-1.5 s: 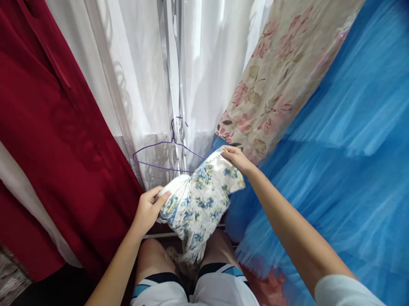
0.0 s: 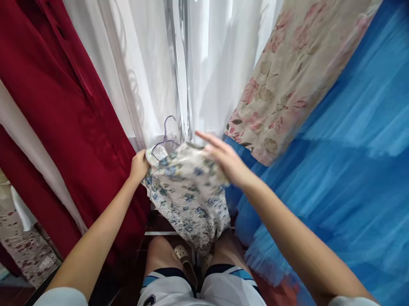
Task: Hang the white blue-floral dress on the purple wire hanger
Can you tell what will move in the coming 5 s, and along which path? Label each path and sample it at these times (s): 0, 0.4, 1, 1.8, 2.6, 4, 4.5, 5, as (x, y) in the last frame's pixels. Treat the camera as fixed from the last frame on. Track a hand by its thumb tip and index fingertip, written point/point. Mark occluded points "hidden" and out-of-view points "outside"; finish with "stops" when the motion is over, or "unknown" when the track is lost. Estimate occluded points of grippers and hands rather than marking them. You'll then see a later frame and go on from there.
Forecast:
white blue-floral dress: (189, 194) (133, 253) (197, 214) (191, 200) (188, 200) (193, 193) (194, 194) (189, 181)
purple wire hanger: (166, 146) (179, 150) (206, 159) (192, 149) stops
right hand: (208, 153)/(198, 138) (187, 208)/(193, 174) (246, 173)/(247, 171) (230, 150)/(230, 151) (196, 207)/(199, 217) (200, 160)/(202, 169) (198, 164)/(200, 170) (194, 180)/(198, 186)

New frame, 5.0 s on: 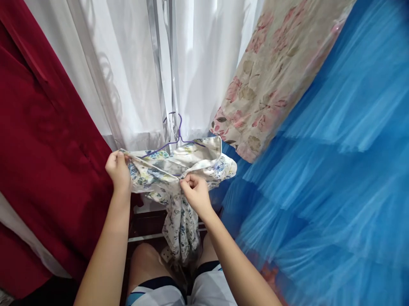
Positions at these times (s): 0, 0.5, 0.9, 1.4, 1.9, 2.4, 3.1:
white blue-floral dress: (176, 183) (200, 197) (206, 203) (196, 270) (202, 246) (173, 204) (183, 208)
left hand: (126, 154)/(128, 156) (179, 203)/(178, 201) (195, 208)/(197, 210) (188, 223)/(197, 209) (166, 221)/(165, 228) (131, 175)/(134, 175) (151, 168)/(150, 173)
right hand: (181, 183)/(185, 189) (220, 195)/(219, 201) (219, 200)/(217, 205) (202, 249)/(191, 252) (234, 238)/(224, 237) (201, 174)/(194, 162) (217, 169)/(223, 149)

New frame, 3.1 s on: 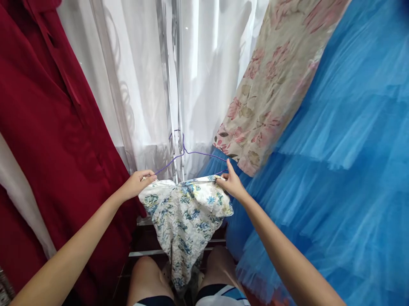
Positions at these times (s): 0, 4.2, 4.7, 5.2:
white blue-floral dress: (184, 217) (173, 220) stops
purple wire hanger: (187, 162) (174, 166) stops
left hand: (157, 177)/(155, 182) (172, 266)/(164, 244) (182, 270)/(173, 245) (170, 258)/(157, 242)
right hand: (217, 181)/(224, 162) (179, 231)/(190, 241) (189, 230)/(190, 225) (186, 233)/(186, 245)

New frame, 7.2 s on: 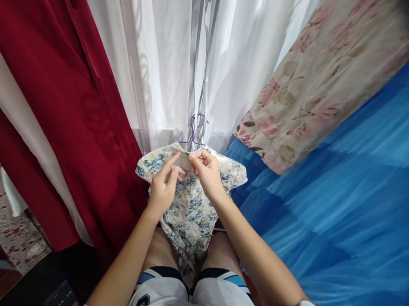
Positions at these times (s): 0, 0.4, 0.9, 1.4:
white blue-floral dress: (190, 200) (186, 193) (191, 206) (211, 219)
left hand: (178, 173)/(180, 160) (154, 138)/(157, 140) (161, 186)/(161, 187) (225, 242)/(239, 251)
right hand: (189, 155)/(192, 164) (184, 170)/(189, 177) (205, 202)/(211, 210) (216, 211)/(206, 232)

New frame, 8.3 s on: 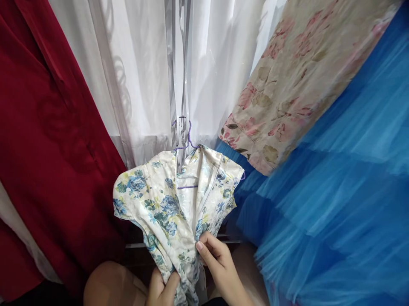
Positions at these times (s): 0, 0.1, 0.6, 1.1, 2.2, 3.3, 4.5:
white blue-floral dress: (179, 212) (180, 213) (182, 211) (178, 211) (182, 198) (224, 218) (199, 256)
left hand: (173, 263)/(171, 259) (165, 258)/(163, 253) (186, 257)/(185, 251) (186, 260)/(191, 266) (119, 186)/(121, 189) (219, 261)/(223, 266) (132, 242)/(146, 238)
right hand: (198, 245)/(202, 259) (197, 248)/(200, 263) (191, 258)/(194, 274) (191, 164)/(189, 170) (186, 212)/(189, 219) (219, 233)/(203, 238) (230, 221)/(227, 219)

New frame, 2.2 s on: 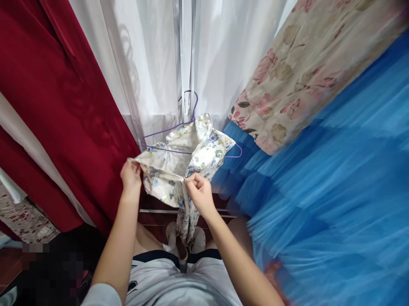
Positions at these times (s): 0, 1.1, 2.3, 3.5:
white blue-floral dress: (185, 170) (222, 189) (197, 214) (181, 184)
left hand: (133, 158)/(134, 161) (213, 218)/(216, 223) (145, 202)/(155, 200) (139, 152)/(144, 153)
right hand: (188, 180)/(190, 186) (216, 200)/(202, 204) (225, 189)/(223, 188) (212, 161)/(216, 169)

